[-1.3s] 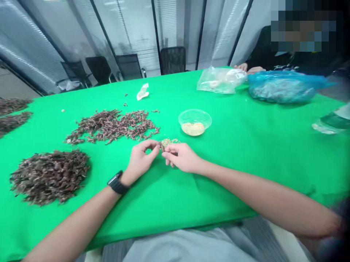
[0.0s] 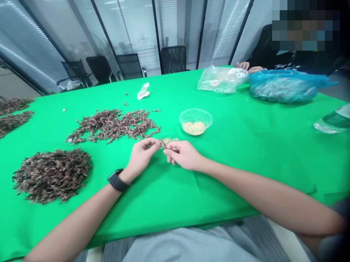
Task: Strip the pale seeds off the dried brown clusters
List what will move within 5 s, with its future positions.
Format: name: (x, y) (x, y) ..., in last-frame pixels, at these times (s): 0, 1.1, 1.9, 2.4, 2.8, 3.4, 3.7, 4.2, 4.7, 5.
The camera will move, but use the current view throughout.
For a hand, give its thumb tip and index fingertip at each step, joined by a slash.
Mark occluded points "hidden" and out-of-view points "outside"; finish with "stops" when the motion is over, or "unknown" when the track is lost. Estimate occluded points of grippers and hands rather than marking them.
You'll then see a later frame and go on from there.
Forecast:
dried brown seed cluster: (163, 145) (161, 148) (162, 149) (163, 149) (163, 147) (165, 148) (164, 149) (165, 150) (125, 180) (28, 204)
left hand: (161, 144)/(161, 147) (162, 147)/(160, 151) (162, 151)/(162, 152) (163, 149)/(161, 150) (163, 146)/(162, 148) (164, 147)/(162, 150) (163, 149)/(163, 151) (166, 146)/(168, 143) (117, 178)/(119, 175) (25, 207)/(23, 206)
right hand: (163, 153)/(168, 158) (163, 156)/(169, 162) (164, 159)/(171, 165) (161, 159)/(170, 164) (161, 155)/(168, 160) (162, 157)/(170, 162) (162, 158)/(171, 164) (164, 155)/(172, 161) (163, 152)/(166, 158) (164, 151)/(167, 157)

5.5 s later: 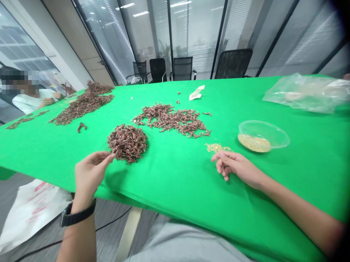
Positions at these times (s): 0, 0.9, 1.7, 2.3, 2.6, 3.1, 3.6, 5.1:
left hand: (116, 155)/(110, 155) (121, 154)/(118, 153) (121, 152)/(117, 152) (123, 150)/(116, 149) (121, 151)/(116, 150) (122, 149)/(114, 146) (124, 149)/(116, 146) (131, 156)/(102, 139)

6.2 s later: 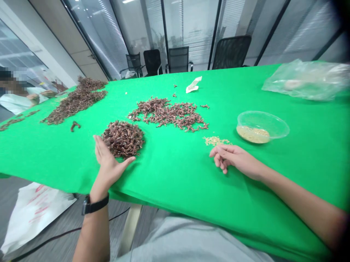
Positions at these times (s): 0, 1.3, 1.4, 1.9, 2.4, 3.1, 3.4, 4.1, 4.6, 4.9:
dried brown seed cluster: hidden hidden hidden hidden hidden hidden hidden (195, 124) (207, 135) (214, 139)
left hand: (136, 158)/(99, 136) (140, 151)/(103, 135) (139, 150)/(105, 133) (137, 148)/(123, 131) (136, 145)/(104, 128) (194, 130)/(194, 126) (194, 130)/(192, 129) (198, 125)/(199, 126) (211, 137)/(209, 135) (213, 140)/(214, 139)
right hand: (215, 148)/(212, 157) (214, 149)/(212, 158) (215, 150)/(212, 158) (214, 150)/(212, 158) (214, 149)/(212, 158) (221, 143)/(219, 142) (220, 144)/(219, 142) (223, 139)/(222, 142) (221, 139)/(220, 141) (220, 141)/(218, 143)

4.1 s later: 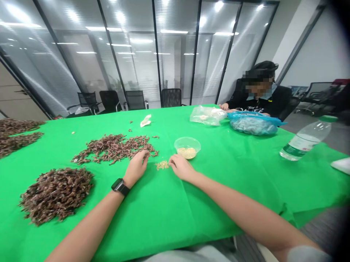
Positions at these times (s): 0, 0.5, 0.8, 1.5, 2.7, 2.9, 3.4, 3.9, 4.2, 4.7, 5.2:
dried brown seed cluster: (147, 156) (158, 163) (163, 165) (166, 166) hidden hidden hidden (166, 164) (165, 167) (165, 168) (166, 169)
left hand: (149, 156)/(151, 156) (160, 164)/(160, 162) (163, 166)/(164, 165) (164, 170)/(163, 173) (161, 169)/(161, 170) (162, 170)/(162, 170) (163, 172)/(162, 172) (162, 170)/(163, 172) (164, 169)/(165, 171) (164, 171)/(166, 173) (164, 172)/(165, 173)
right hand: (171, 163)/(171, 165) (169, 163)/(169, 165) (167, 165)/(167, 168) (168, 166)/(168, 169) (154, 200)/(138, 188) (154, 199)/(139, 188) (158, 185)/(150, 177) (166, 166)/(165, 167) (166, 168)/(165, 170) stops

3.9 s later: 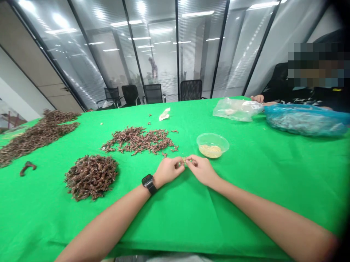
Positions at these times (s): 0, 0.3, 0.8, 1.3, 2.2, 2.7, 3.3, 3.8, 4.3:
dried brown seed cluster: (186, 160) (185, 163) (185, 164) (186, 166) (186, 164) (184, 164) (184, 164) (178, 158) (185, 161)
left hand: (182, 167)/(183, 168) (184, 166)/(185, 168) (184, 167)/(185, 169) (184, 169)/(185, 169) (184, 167)/(186, 167) (183, 166)/(185, 167) (183, 166)/(185, 168) (182, 161)/(181, 154) (189, 164)/(186, 168)
right hand: (186, 162)/(185, 163) (186, 165)/(184, 166) (187, 165)/(185, 167) (188, 166)/(185, 166) (188, 166)/(187, 169) (187, 166)/(187, 168) (188, 167)/(188, 170) (189, 165)/(188, 167) (188, 164)/(187, 167)

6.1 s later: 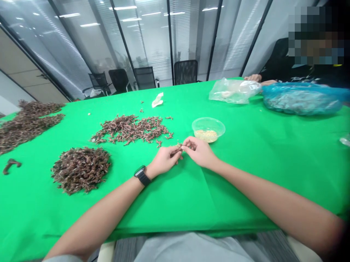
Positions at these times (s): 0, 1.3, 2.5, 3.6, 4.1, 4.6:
left hand: (183, 153)/(183, 156) (181, 153)/(180, 158) (181, 153)/(180, 157) (181, 151)/(181, 155) (182, 151)/(183, 153) (183, 153)/(183, 145)

